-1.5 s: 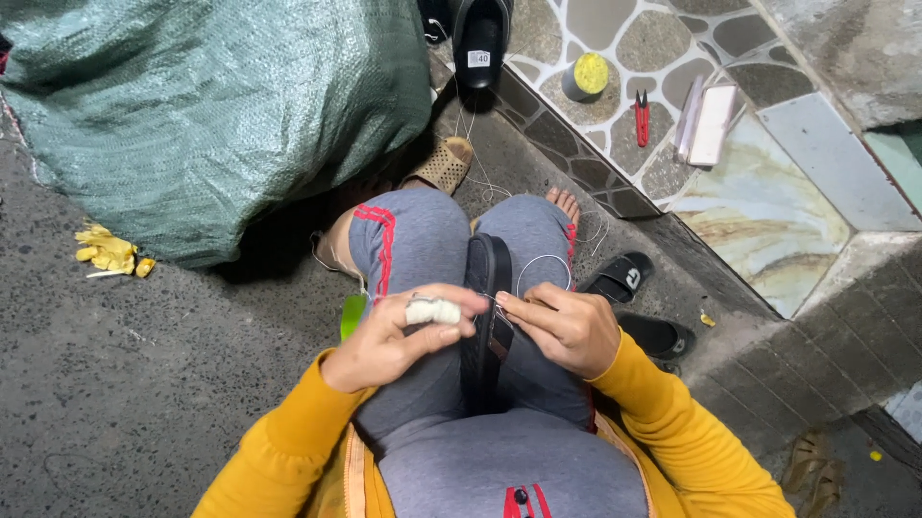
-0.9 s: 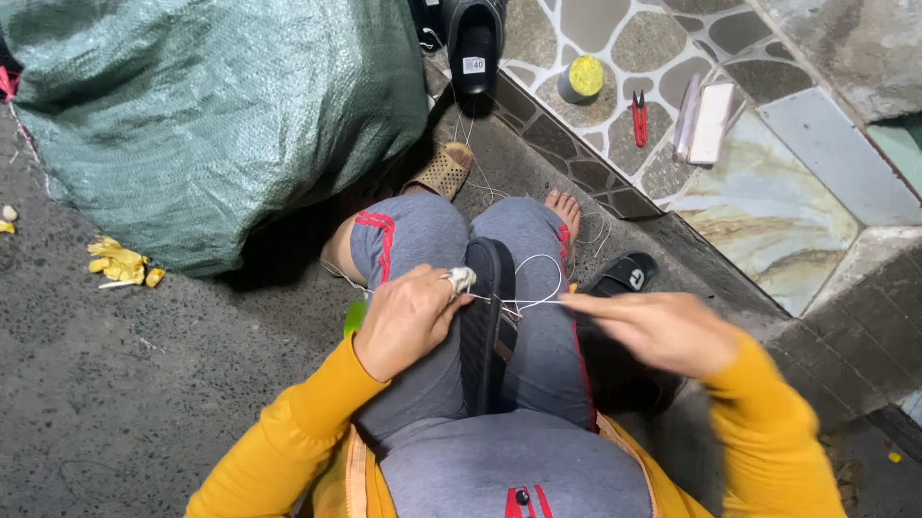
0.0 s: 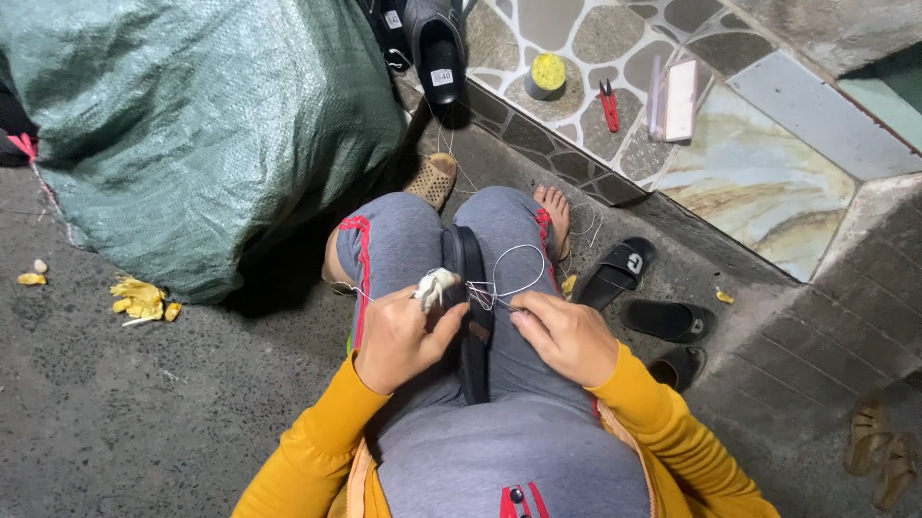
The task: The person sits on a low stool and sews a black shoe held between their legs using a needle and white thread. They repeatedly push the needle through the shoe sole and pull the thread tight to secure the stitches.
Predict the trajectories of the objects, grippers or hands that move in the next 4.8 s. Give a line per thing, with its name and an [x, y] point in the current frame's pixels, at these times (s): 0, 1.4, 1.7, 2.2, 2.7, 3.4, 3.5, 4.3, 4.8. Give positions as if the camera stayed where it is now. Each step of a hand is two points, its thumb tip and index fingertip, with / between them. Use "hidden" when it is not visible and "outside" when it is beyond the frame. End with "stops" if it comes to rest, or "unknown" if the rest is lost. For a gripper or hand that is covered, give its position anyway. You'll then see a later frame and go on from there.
wooden-handled sewing awl: [521, 311] [864, 332] [522, 300] [507, 259] [505, 289] [498, 276] [499, 280] [486, 279] [488, 280]
white thread: [497, 292] [486, 302] [479, 298] [451, 234] [433, 264] [445, 269] [446, 272] [442, 280] [447, 288]
left hand: [473, 301]/[443, 311] [404, 330]/[405, 342] [415, 261]/[424, 264] [437, 59]/[440, 64] [405, 219]/[386, 167] [471, 311]/[457, 217] [468, 310]/[447, 229] [429, 273]/[437, 270] [450, 290]/[448, 290]
right hand: [518, 316]/[507, 307] [881, 355]/[889, 342] [501, 312]/[500, 289] [486, 294]/[489, 291] [514, 289]/[483, 272] [490, 282]/[467, 271] [491, 284]/[468, 273] [495, 280]/[469, 272] [502, 286]/[470, 274]

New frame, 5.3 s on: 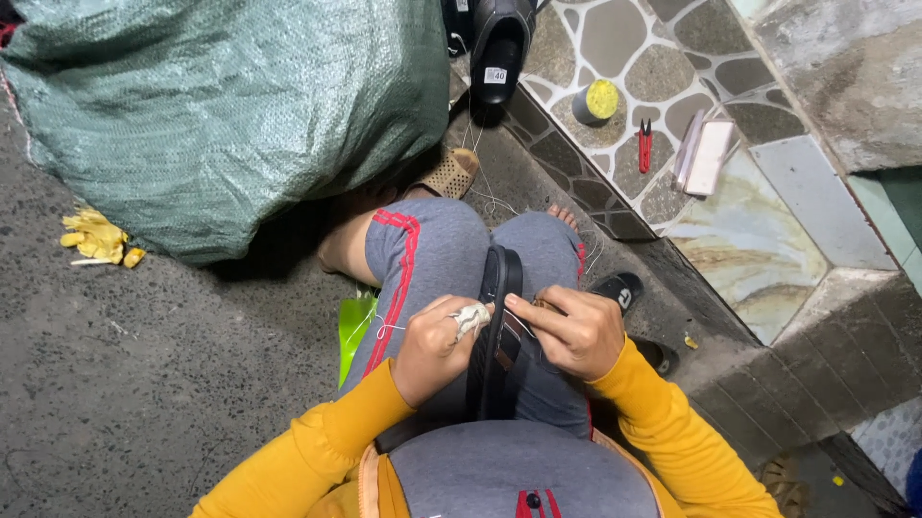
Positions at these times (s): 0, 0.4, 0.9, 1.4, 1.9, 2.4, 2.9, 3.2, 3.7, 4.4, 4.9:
wooden-handled sewing awl: [540, 305] [547, 309] [577, 344] [569, 327] [629, 325] [567, 324] [558, 304] [560, 301] [567, 303] [553, 300] [563, 310]
white thread: [484, 315] [492, 314] [529, 324] [543, 330] [552, 319] [536, 316] [512, 238] [489, 271] [489, 286] [516, 302] [515, 294]
left hand: [485, 313]/[486, 320] [486, 317]/[484, 299] [466, 280]/[458, 289] [511, 328]/[486, 338] [513, 348]/[472, 356] [489, 289]/[495, 304] [509, 61]/[512, 86] [461, 193]/[431, 165] [504, 329]/[512, 250] [494, 324]/[507, 322] [493, 291]/[476, 290]
right hand: [531, 318]/[506, 305] [541, 325]/[513, 308] [588, 353]/[556, 332] [575, 333]/[559, 319] [634, 334]/[616, 314] [541, 324]/[542, 296] [536, 303]/[535, 282] [565, 306]/[542, 285] [560, 315]/[528, 297] [539, 305]/[520, 292] [576, 311]/[547, 295]

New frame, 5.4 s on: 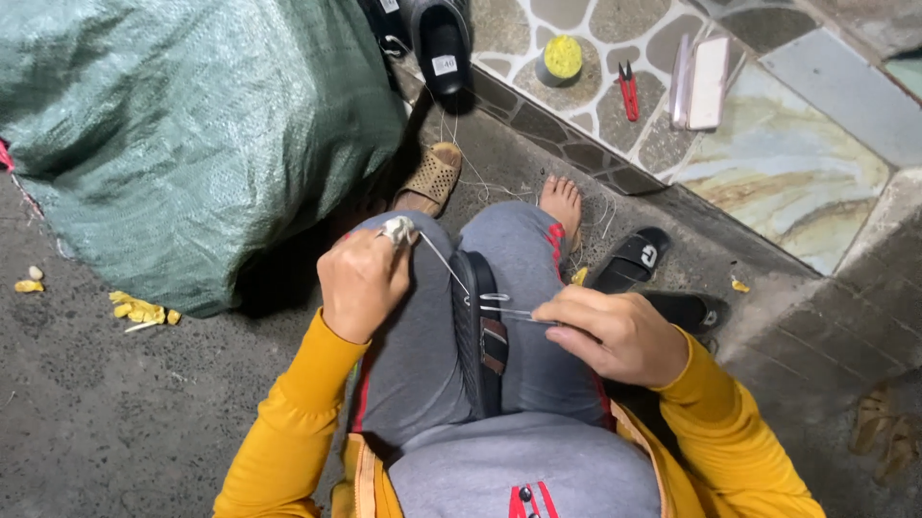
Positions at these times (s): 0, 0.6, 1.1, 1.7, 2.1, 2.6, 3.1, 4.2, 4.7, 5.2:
wooden-handled sewing awl: [545, 321] [542, 318] [634, 287] [520, 288] [519, 304] [518, 294] [498, 293] [540, 326] [545, 311] [563, 362]
white thread: [477, 296] [485, 303] [489, 309] [464, 241] [438, 278] [451, 289] [456, 296] [482, 286] [509, 301] [504, 325]
left hand: [405, 241]/[386, 261] [434, 285]/[391, 314] [388, 336]/[397, 344] [445, 69]/[457, 95] [391, 163]/[366, 173] [471, 328]/[468, 241] [451, 312]/[431, 300] [415, 251]/[405, 260] [494, 311]/[463, 324] [464, 343]/[451, 305]
right hand: [548, 330]/[525, 314] [530, 321]/[515, 305] [645, 290]/[613, 253] [492, 303]/[496, 306] [530, 300]/[498, 278] [520, 299]/[487, 288] [490, 296]/[471, 284] [553, 333]/[520, 319] [543, 316]/[526, 301] [557, 369]/[535, 364]

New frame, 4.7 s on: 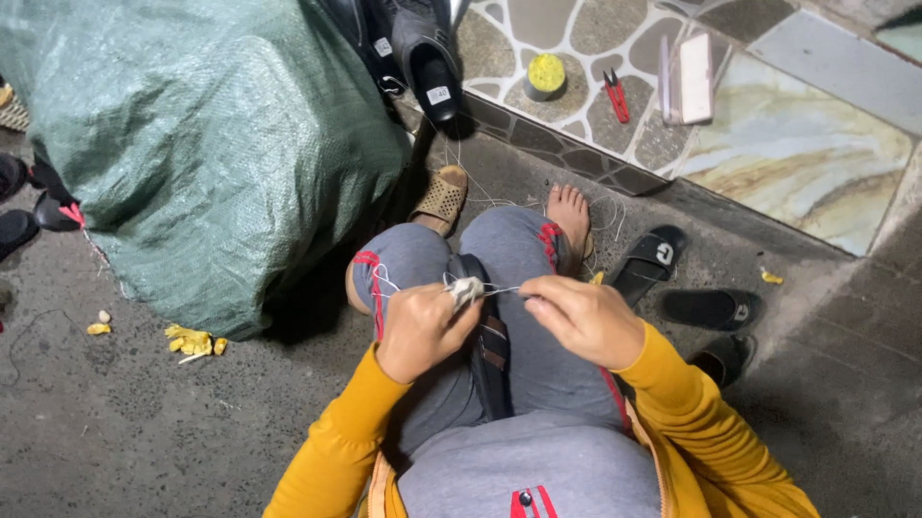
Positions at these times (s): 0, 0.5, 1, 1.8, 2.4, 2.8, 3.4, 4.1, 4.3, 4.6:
black sandal with brown-striped strap: [486, 337] [486, 337] [486, 337] [486, 337] [463, 361] [445, 330] [472, 354] [484, 373] [484, 373] [482, 361]
wooden-handled sewing awl: [533, 298] [543, 337] [528, 305] [487, 263] hidden hidden hidden hidden hidden [518, 361]
white thread: [497, 291] [488, 310] [485, 297] [413, 268] [385, 328] [366, 368] [377, 359] [464, 366] [504, 352] [514, 330]
left hand: [482, 301]/[456, 315] [456, 332]/[441, 298] [387, 290]/[413, 301] [262, 192]/[291, 217] [404, 321]/[367, 282] [462, 354]/[427, 290] [486, 366]/[462, 360] [400, 387]/[376, 353] [475, 384]/[444, 318] [492, 374]/[467, 301]
right hand: [530, 302]/[515, 290] [539, 344]/[516, 340] [505, 307]/[499, 277] [469, 275]/[468, 260] [428, 286]/[423, 264] [450, 298]/[453, 280] [475, 321]/[479, 312] [728, 251]/[749, 210] [556, 359]/[532, 327] [524, 367]/[492, 346]

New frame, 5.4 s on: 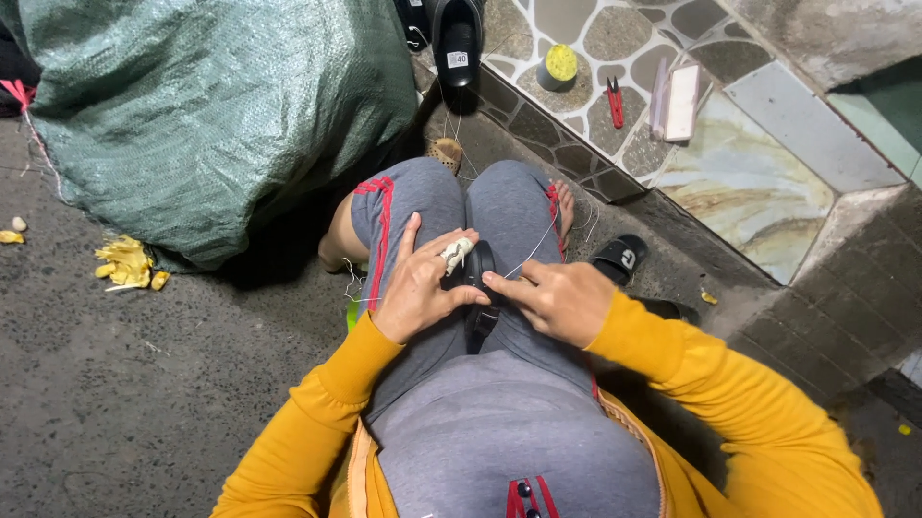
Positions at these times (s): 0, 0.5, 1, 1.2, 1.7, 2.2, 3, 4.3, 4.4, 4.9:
wooden-handled sewing awl: [513, 286] [518, 288] [523, 287] [539, 287] [542, 305] [531, 309] [563, 321] [524, 272] [521, 277] [530, 269]
white thread: [521, 262] [524, 266] [477, 288] [507, 283] [518, 283] [500, 294] [504, 300] [445, 253] [443, 250] [464, 273]
left hand: [488, 302]/[478, 235] [469, 326]/[465, 322] [467, 301]/[469, 274] [481, 287]/[475, 274] [479, 274]/[449, 285] [475, 326]/[453, 341] [475, 323]/[444, 333] [413, 143]/[401, 147] [403, 171]/[370, 146] [484, 304]/[476, 238]
right hand: [517, 298]/[490, 287] [511, 298]/[491, 283] [520, 299]/[494, 284] [574, 294]/[541, 293] [544, 314]/[523, 296] [528, 315]/[515, 301] [551, 329]/[536, 322] [531, 276]/[503, 254] [531, 284]/[500, 263] [530, 282]/[491, 272]

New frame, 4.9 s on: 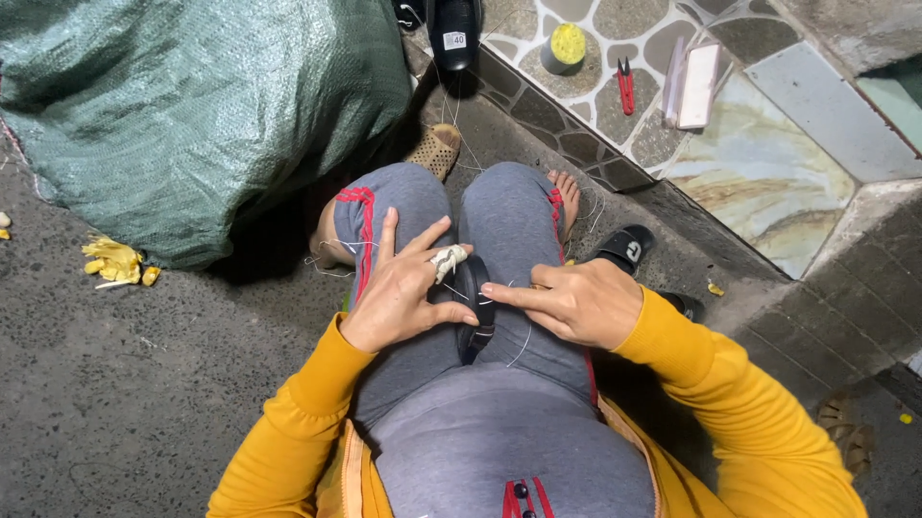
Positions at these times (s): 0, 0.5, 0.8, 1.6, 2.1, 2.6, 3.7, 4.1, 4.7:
wooden-handled sewing awl: [527, 292] [506, 288] [514, 297] [524, 291] [532, 336] [526, 320] [527, 316] [517, 283] [514, 282]
white thread: [457, 292] [455, 300] [448, 313] [472, 301] [494, 294] [494, 302] [481, 293] [428, 260] [459, 284]
left hand: [478, 326]/[470, 254] [465, 316]/[439, 296] [437, 328]/[431, 319] [457, 314]/[461, 287] [438, 260]/[411, 275] [477, 335]/[446, 347] [464, 180]/[461, 205] [378, 156]/[362, 158] [481, 323]/[468, 257]
right hand: [526, 306]/[485, 294] [498, 308]/[476, 290] [509, 313]/[484, 297] [526, 309]/[498, 293] [551, 342]/[514, 323] [528, 329]/[512, 310] [507, 332]/[510, 326] [523, 287]/[494, 267] [524, 292]/[488, 285]

